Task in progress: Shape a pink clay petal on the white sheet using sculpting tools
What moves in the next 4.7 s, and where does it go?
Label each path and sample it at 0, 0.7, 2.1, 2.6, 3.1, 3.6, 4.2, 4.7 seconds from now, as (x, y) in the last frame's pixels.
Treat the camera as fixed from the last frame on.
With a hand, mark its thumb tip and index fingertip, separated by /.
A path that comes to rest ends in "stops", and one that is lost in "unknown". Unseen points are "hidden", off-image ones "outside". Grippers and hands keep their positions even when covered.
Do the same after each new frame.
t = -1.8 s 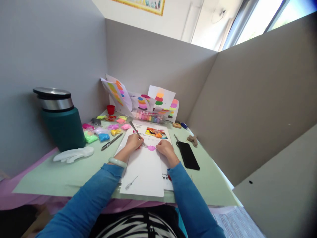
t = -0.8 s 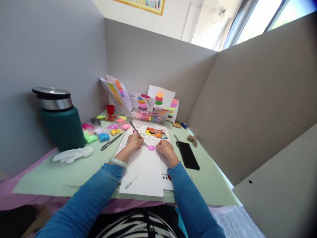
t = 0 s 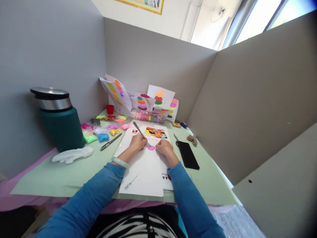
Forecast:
large metal fork: (142, 134) (138, 133) (161, 133) (166, 134) stops
left hand: (145, 141)/(146, 142) (141, 139)/(143, 141) (152, 140)/(148, 148) (143, 138)/(143, 140) (144, 143)/(143, 143) stops
right hand: (158, 147)/(158, 146) (159, 147)/(158, 146) (158, 134)/(156, 138) (163, 133)/(159, 137) (163, 135)/(161, 139) (161, 136)/(159, 140) (159, 139)/(159, 142) (160, 140)/(159, 143)

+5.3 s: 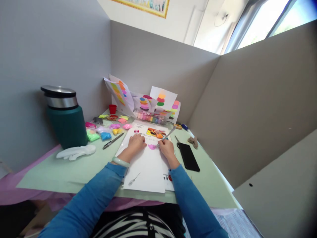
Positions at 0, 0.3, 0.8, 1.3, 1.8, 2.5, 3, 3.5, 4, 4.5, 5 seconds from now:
large metal fork: (165, 137) (166, 137) (163, 138) (163, 136) (146, 131) (146, 135) (145, 135) (141, 134) (144, 135) (141, 135) (144, 135)
left hand: (145, 144)/(144, 143) (145, 144)/(144, 143) (146, 144)/(144, 143) (151, 143)/(152, 138) (149, 140)/(149, 139) (150, 143)/(152, 143) (148, 144)/(151, 144) (145, 142)/(147, 142) (148, 143)/(150, 144) (146, 142)/(147, 142) (148, 144)/(150, 145)
right hand: (160, 141)/(159, 144) (161, 140)/(159, 144) (158, 141)/(157, 144) (157, 138)/(155, 140) (162, 143)/(160, 142) (158, 147)/(156, 147) stops

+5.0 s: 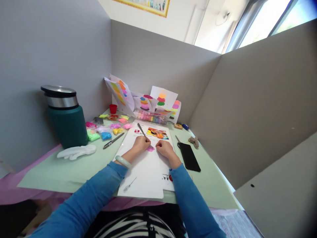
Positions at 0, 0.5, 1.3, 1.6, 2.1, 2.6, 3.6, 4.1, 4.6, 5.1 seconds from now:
large metal fork: (145, 135) (138, 134) (140, 134) (142, 134) (143, 135) (137, 133) (139, 134) (144, 135) stops
left hand: (148, 144)/(150, 144) (142, 141)/(143, 142) (145, 142)/(146, 143) (147, 144)/(148, 146) (148, 144)/(149, 146) (141, 140)/(142, 142) (142, 140)/(144, 142) (148, 141)/(148, 145) (150, 142)/(150, 145) (147, 140)/(146, 145)

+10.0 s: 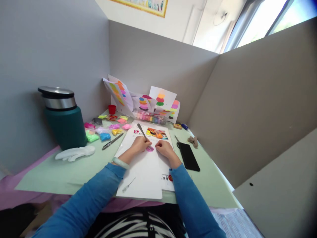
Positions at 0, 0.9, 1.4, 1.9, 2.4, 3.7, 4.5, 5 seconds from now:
left hand: (151, 142)/(150, 146) (144, 140)/(143, 143) (145, 140)/(144, 145) (143, 139)/(143, 143) (143, 138)/(142, 143) (147, 141)/(146, 146) (144, 140)/(143, 145) (142, 140)/(142, 144)

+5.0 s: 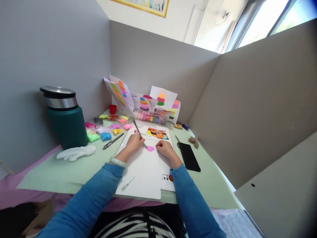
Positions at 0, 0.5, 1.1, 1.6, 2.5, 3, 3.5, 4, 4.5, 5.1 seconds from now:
left hand: (143, 140)/(142, 144) (146, 141)/(144, 145) (143, 139)/(142, 145) (145, 140)/(144, 145) (143, 139)/(142, 143) (145, 139)/(144, 143) (145, 140)/(144, 145) (144, 139)/(143, 145) (146, 140)/(144, 145) (150, 140)/(148, 145)

